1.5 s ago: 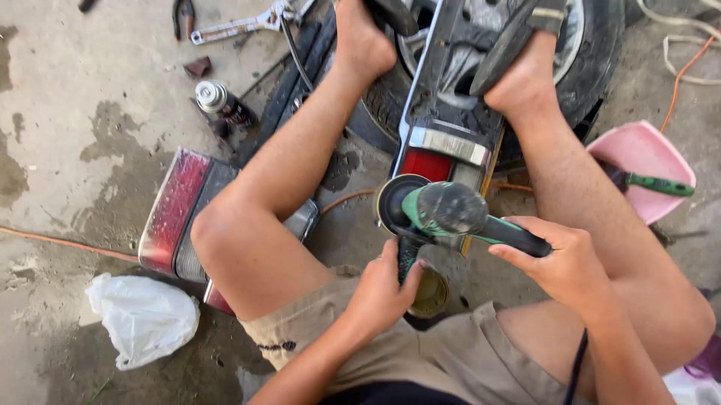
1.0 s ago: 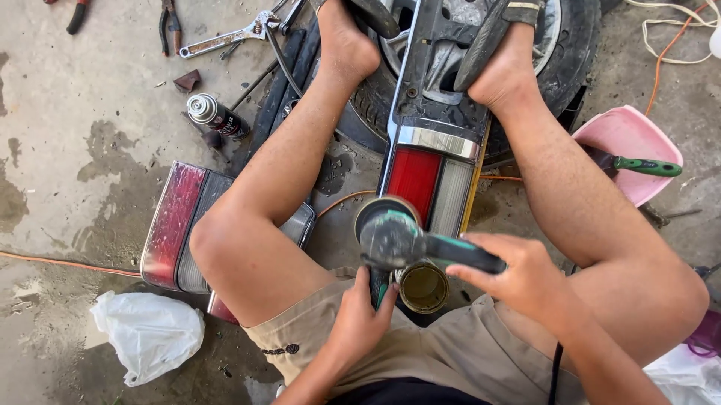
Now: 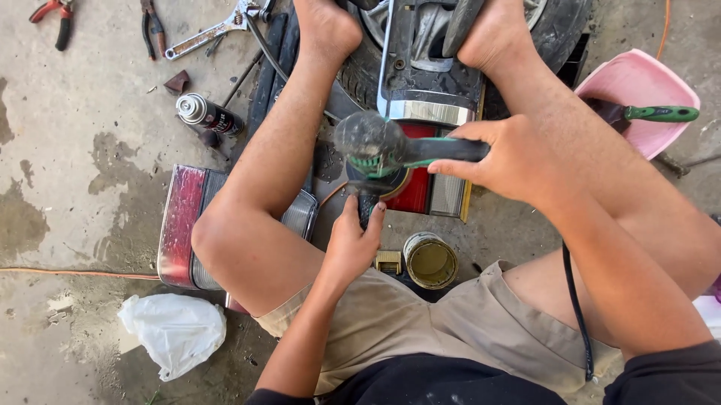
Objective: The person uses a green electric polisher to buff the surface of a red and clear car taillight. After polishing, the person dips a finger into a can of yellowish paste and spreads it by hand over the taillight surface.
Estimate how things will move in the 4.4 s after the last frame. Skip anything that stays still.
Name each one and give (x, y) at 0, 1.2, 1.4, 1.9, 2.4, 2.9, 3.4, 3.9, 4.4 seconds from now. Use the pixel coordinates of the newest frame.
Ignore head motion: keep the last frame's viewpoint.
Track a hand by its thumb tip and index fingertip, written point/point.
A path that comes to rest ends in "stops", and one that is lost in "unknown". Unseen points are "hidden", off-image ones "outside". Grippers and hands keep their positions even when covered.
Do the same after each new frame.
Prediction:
green electric polisher: (383, 151) (405, 146) (400, 187) (431, 212) (468, 155) (442, 247) (499, 198) (513, 197) (512, 210)
left hand: (378, 206)/(357, 199) (395, 202)/(372, 193) (390, 235)/(371, 224) (416, 258)/(405, 246) (443, 211)/(415, 191) (408, 285)/(393, 259) (449, 223)/(431, 210) (465, 222)/(441, 212) (463, 229)/(441, 216)
right hand: (437, 166)/(445, 147) (460, 162)/(470, 149) (457, 204)/(463, 186) (483, 244)/(491, 216) (519, 186)/(525, 180) (479, 302)/(488, 285) (515, 254)/(513, 278) (528, 254)/(522, 277) (519, 270)/(512, 294)

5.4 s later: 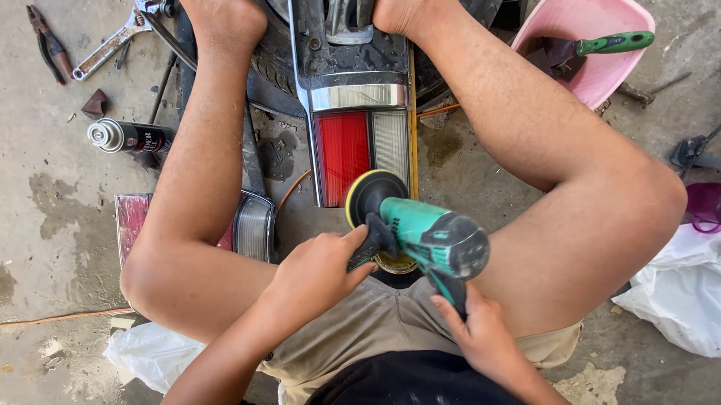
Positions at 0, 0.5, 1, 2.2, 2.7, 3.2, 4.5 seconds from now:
green electric polisher: (421, 232) (353, 247) (348, 248) (357, 176) (360, 243) (355, 226) (361, 242)
left hand: (372, 269)/(363, 230) (311, 281)/(300, 243) (315, 281)/(298, 249) (332, 219)/(315, 196) (341, 282)/(322, 258) (338, 259)/(323, 235) (344, 278)/(330, 255)
right hand: (437, 299)/(447, 294) (382, 312)/(393, 280) (388, 316)/(396, 281) (407, 220)/(407, 194) (415, 286)/(419, 250) (402, 269)/(405, 237) (418, 274)/(417, 247)

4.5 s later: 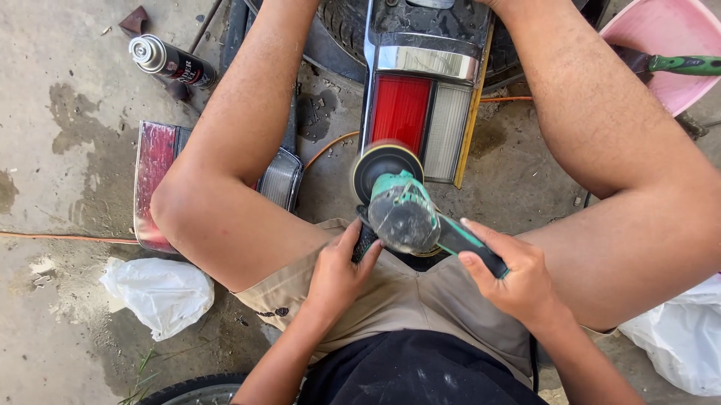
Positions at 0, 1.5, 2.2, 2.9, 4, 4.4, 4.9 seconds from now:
green electric polisher: (403, 210) (423, 190) (430, 113) (360, 146) (369, 144) (373, 112) (427, 143)
left hand: (377, 245)/(365, 220) (397, 231)/(377, 204) (395, 166)/(374, 144) (359, 196)/(337, 180) (362, 196)/(341, 181) (366, 172)/(345, 157) (406, 202)/(377, 179)
right hand: (462, 252)/(465, 225) (492, 236)/(492, 205) (496, 151)/(490, 135) (429, 157)/(424, 146) (439, 163)/(433, 146) (449, 126)/(444, 121) (503, 169)/(496, 154)

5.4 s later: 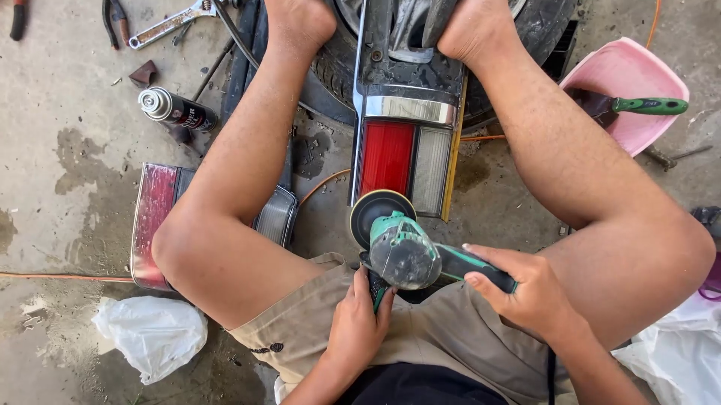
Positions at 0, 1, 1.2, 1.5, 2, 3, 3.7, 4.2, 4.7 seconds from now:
green electric polisher: (403, 247) (442, 152) (430, 149) (393, 157) (364, 207) (432, 227) (396, 156) (350, 187) (373, 241)
left hand: (393, 291)/(368, 269) (415, 213)/(388, 187) (405, 209)/(378, 184) (382, 216)/(358, 198) (367, 256)/(347, 242) (411, 277)/(386, 250) (379, 214)/(357, 196) (354, 239)/(341, 227) (373, 280)/(352, 256)
right hand: (471, 277)/(469, 250) (516, 172)/(504, 176) (503, 164)/(496, 173) (467, 166)/(460, 167) (430, 212)/(432, 205) (507, 246)/(499, 239) (468, 171)/(474, 194) (411, 195)/(422, 195) (441, 249)/(444, 239)

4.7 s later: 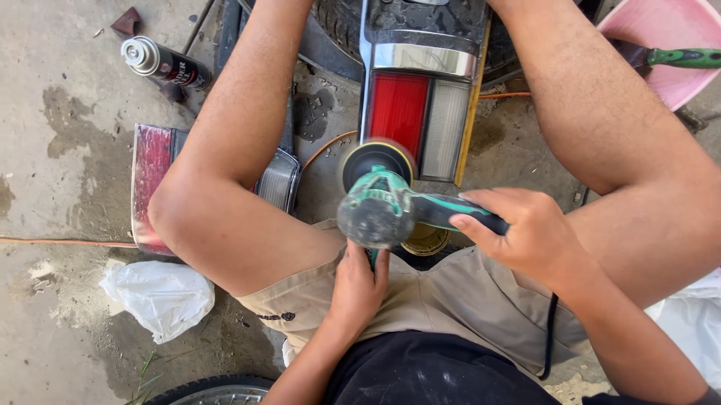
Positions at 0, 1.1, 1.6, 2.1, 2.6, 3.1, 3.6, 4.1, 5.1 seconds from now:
green electric polisher: (383, 205) (445, 236) (533, 304) (453, 232) (411, 221) (414, 221) (424, 228) (504, 290) (405, 222)
left hand: (382, 246)/(359, 221) (434, 281)/(405, 252) (463, 328)/(464, 296) (396, 271)/(390, 231) (365, 241)/(360, 210) (366, 239)/(364, 207) (380, 244)/(370, 212) (445, 300)/(438, 262) (356, 239)/(350, 212)
right hand: (458, 213)/(461, 202) (527, 262)/(526, 244) (577, 338)/(571, 287) (457, 284)/(454, 260) (414, 274)/(414, 251) (412, 272)/(413, 251) (424, 280)/(422, 279) (482, 340)/(497, 308) (420, 277)/(415, 254)

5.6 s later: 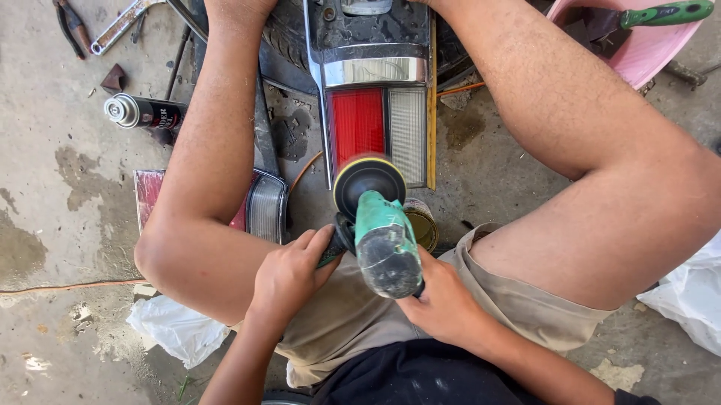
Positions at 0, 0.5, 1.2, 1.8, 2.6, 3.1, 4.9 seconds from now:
green electric polisher: (382, 233) (379, 234) (360, 236) (360, 232) (332, 250) (430, 200) (674, 245)
left hand: (337, 257)/(329, 228) (334, 258)/(325, 230) (318, 263)/(307, 236) (321, 262)/(308, 232) (301, 273)/(282, 252) (343, 342)/(310, 274) outside
right hand: (394, 284)/(385, 264) (388, 287)/(381, 263) (377, 288)/(371, 267) (370, 283)/(366, 261) (364, 300)/(358, 274) (412, 256)/(420, 259) (564, 307)/(575, 310)

